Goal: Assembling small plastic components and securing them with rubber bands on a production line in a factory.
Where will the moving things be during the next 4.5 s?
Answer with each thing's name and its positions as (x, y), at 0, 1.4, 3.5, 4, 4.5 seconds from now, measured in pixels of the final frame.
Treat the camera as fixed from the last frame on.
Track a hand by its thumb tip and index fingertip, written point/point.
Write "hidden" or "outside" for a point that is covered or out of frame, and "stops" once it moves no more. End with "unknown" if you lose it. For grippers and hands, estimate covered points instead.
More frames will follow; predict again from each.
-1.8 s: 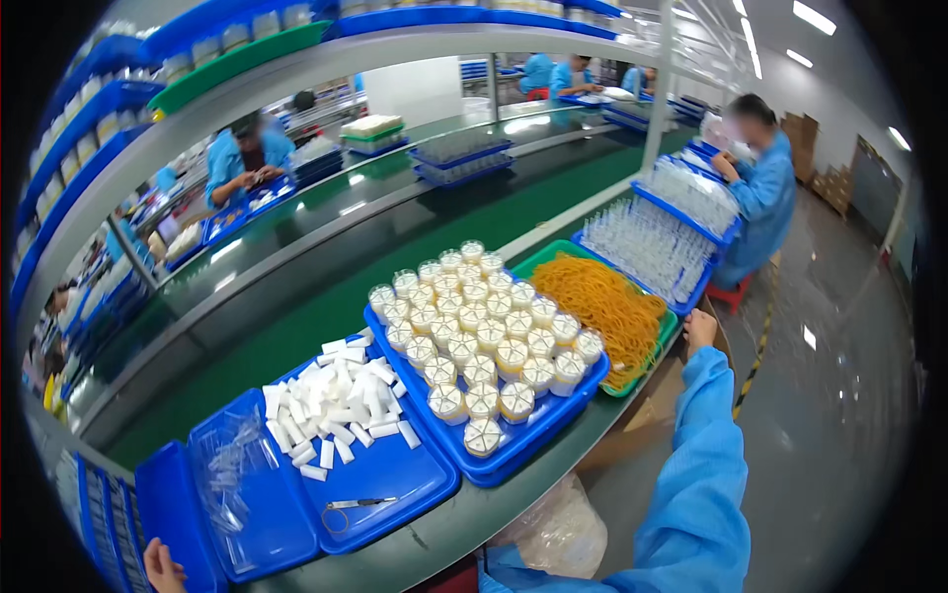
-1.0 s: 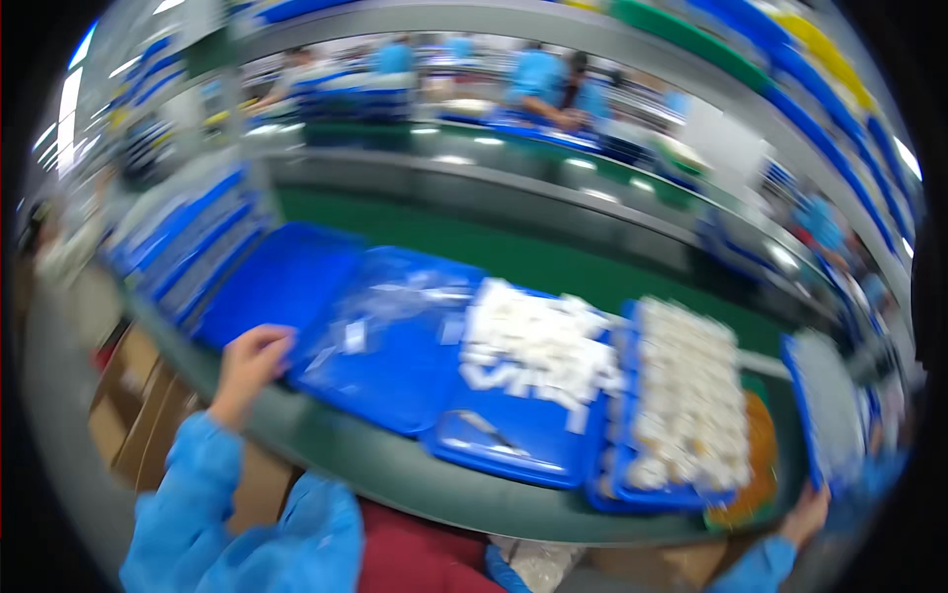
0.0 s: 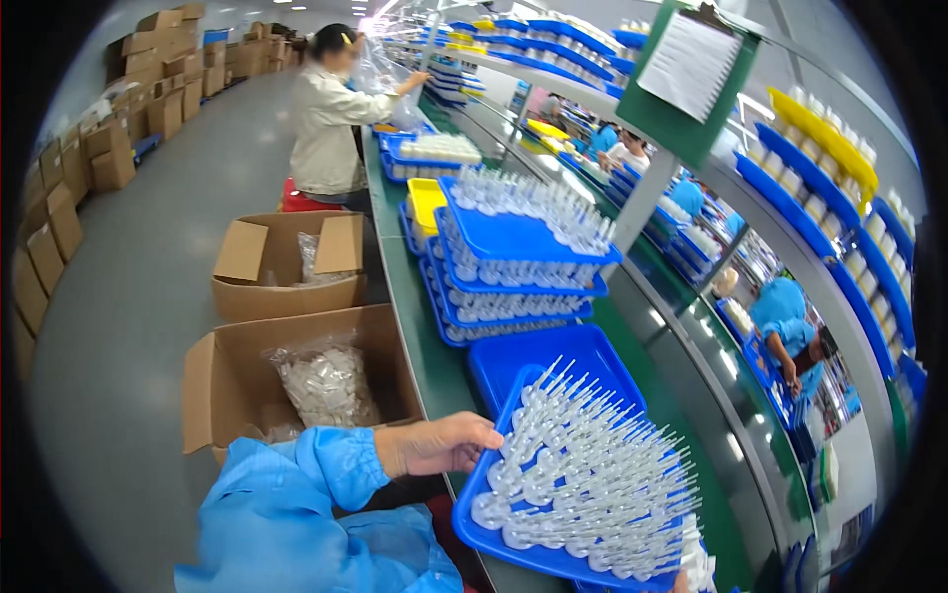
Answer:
blue tray of pronged plastic holders: (581, 482) (567, 380) stops
left hand: (501, 437)/(519, 450) (463, 359)/(469, 362) unknown

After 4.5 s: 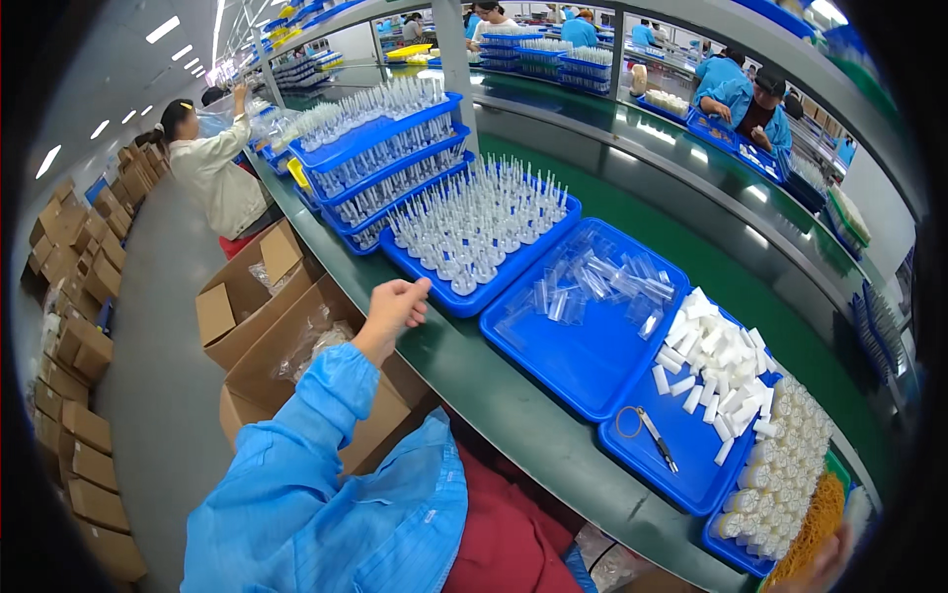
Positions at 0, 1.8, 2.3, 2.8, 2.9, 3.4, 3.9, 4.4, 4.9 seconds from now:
blue tray of pronged plastic holders: (481, 233) (473, 178) (455, 175) (476, 210) (476, 214) (468, 220) (480, 233) stops
empty blue tray: hidden (514, 270) (508, 236) (778, 379) (825, 438) (799, 484) (788, 492) (795, 466) (795, 466)
left hand: (428, 278)/(425, 295) (416, 223)/(427, 224) (381, 221)/(388, 216) (413, 256)/(418, 253) (418, 264)/(423, 260) (403, 269)/(405, 270) (417, 294)/(415, 294) (459, 322)/(461, 313) (466, 307)/(474, 286)
right hand: (822, 522)/(832, 506) (514, 272)/(533, 280) (529, 240)/(549, 240) (859, 395)/(859, 383) (881, 454)/(882, 445) (837, 516)/(839, 511) (828, 510)/(836, 504) (715, 417)/(724, 406) (699, 468)/(705, 445)

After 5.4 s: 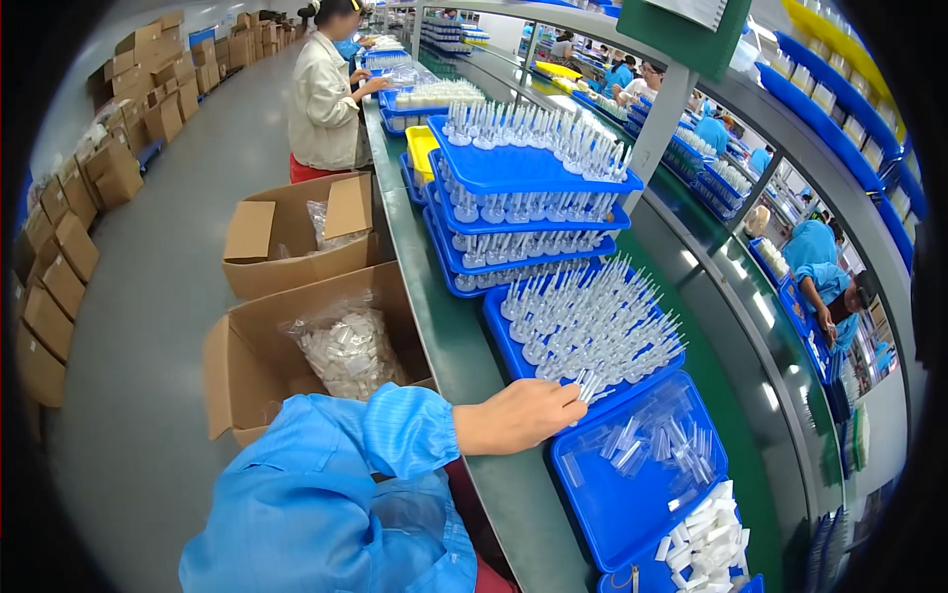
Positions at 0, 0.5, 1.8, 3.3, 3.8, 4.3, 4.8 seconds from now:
pronged clear plastic holder: (585, 391) (616, 519) (587, 559) (593, 560) (589, 538) (587, 537) (592, 547)
white foam wedge: outside (639, 583) (603, 568) hidden hidden hidden hidden
white foam wedge: hidden hidden hidden (618, 564) (601, 542) hidden hidden
white foam wedge: hidden hidden hidden hidden hidden (663, 565) (604, 556)
left hand: (562, 423)/(571, 413) (595, 536)/(615, 521) (555, 563)/(582, 572) (563, 564)/(598, 564) (562, 550)/(587, 550) (554, 547)/(584, 551) (554, 559)/(583, 562)
right hand: outside (649, 591)/(662, 583) (621, 575)/(633, 558) (630, 566)/(643, 549) (677, 554)/(689, 543) (652, 565)/(666, 563) (608, 560)/(624, 544)

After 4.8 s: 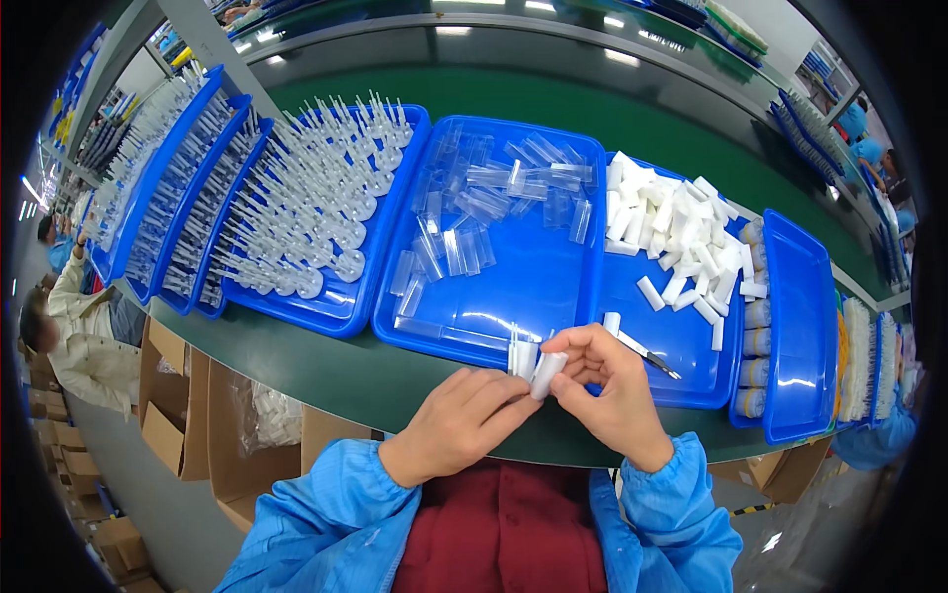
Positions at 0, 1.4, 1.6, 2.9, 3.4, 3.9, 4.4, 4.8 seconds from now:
pronged clear plastic holder: (530, 371) (509, 355) (511, 358) (543, 385) (548, 393) (547, 404) (539, 397) (519, 368)
white foam wedge: (548, 372) (522, 352) (527, 357) hidden hidden hidden hidden hidden
white foam wedge: (610, 325) (610, 332) (635, 310) (577, 346) (608, 314) (595, 338) (546, 386) (534, 366)
left hand: (510, 417)/(537, 396) (498, 395)/(518, 380) (498, 404)/(521, 383) (514, 436)/(546, 415) (515, 437)/(550, 424) (513, 437)/(545, 427) (518, 421)/(521, 398) (497, 401)/(510, 388)
right hand: (560, 371)/(555, 340) (610, 340)/(615, 321) (638, 316)/(641, 291) (588, 337)/(580, 318) (633, 295)/(616, 285) (620, 329)/(611, 318) (552, 398)/(549, 364) (640, 292)/(642, 266)

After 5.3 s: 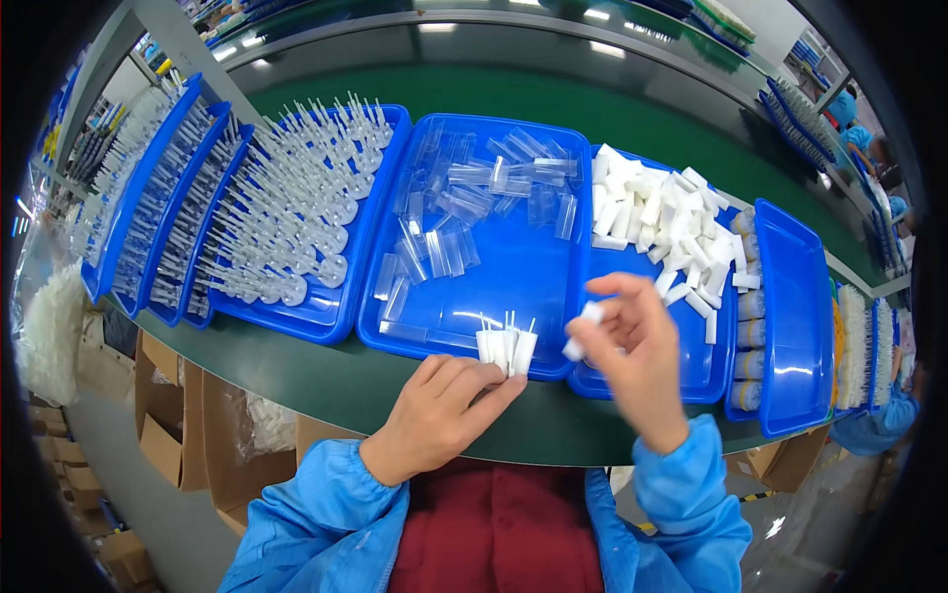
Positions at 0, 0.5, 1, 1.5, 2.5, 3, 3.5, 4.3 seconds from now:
pronged clear plastic holder: (505, 357) (518, 367) (518, 372) (512, 390) (372, 365) (483, 370) (503, 375) (509, 372)
white foam wedge: (584, 331) (574, 331) (536, 359) (513, 378) hidden hidden hidden hidden
clear plastic sleeve: hidden hidden hidden hidden hidden (569, 338) (550, 363) (545, 374)
left hand: (490, 405)/(520, 380) (494, 417)/(526, 398) (492, 404)/(508, 393) (490, 414)/(492, 365) (360, 396)/(352, 365) (473, 395)/(476, 361) (490, 395)/(497, 365) (497, 398)/(503, 363)
right hand: (572, 332)/(587, 312) (577, 328)/(571, 295) (544, 378)/(526, 357) (538, 402)/(539, 382) (438, 331)/(438, 324) (545, 332)/(564, 315) (522, 369)/(549, 357) (505, 381)/(534, 357)

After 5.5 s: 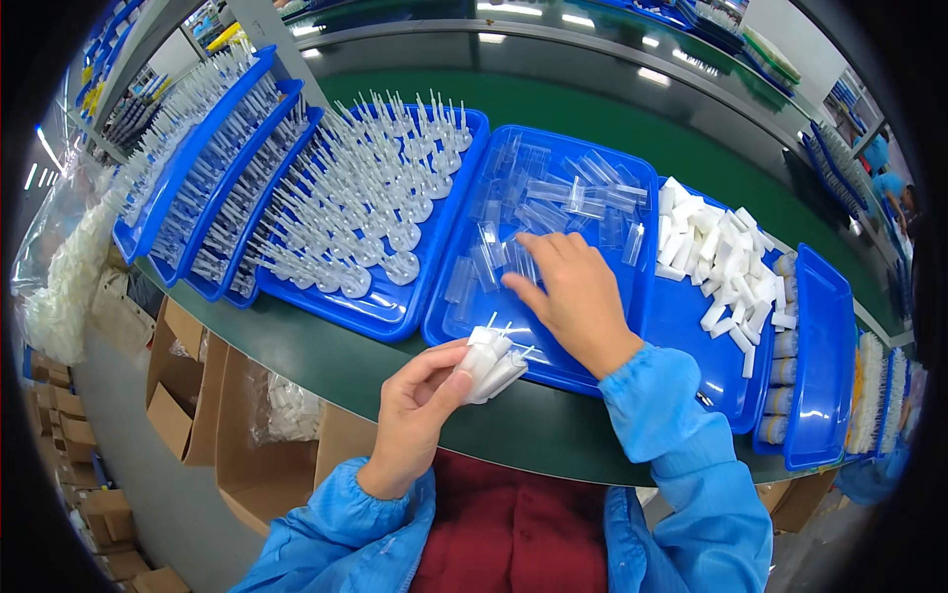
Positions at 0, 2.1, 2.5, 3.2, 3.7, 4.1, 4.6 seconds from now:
pronged clear plastic holder: (490, 365) (541, 395) (539, 391) (563, 399) (524, 383) (521, 382) (532, 383)
clear plastic sleeve: (521, 262) (580, 382) (586, 378) (576, 391) hidden hidden hidden
clear plastic sleeve: hidden (551, 270) (551, 270) (551, 270) (537, 271) (582, 330) (586, 381)
left hand: (467, 378)/(473, 351) (534, 412)/(536, 387) (535, 411)/(540, 377) (533, 429)/(533, 387) (505, 404)/(511, 368) (511, 406)/(516, 375) (522, 406)/(529, 378)
right hand: (520, 280)/(527, 251) (575, 402)/(605, 369) (569, 400)/(594, 365) (566, 435)/(585, 391) (559, 287)/(543, 261) (567, 339)/(590, 309) (572, 385)/(605, 366)

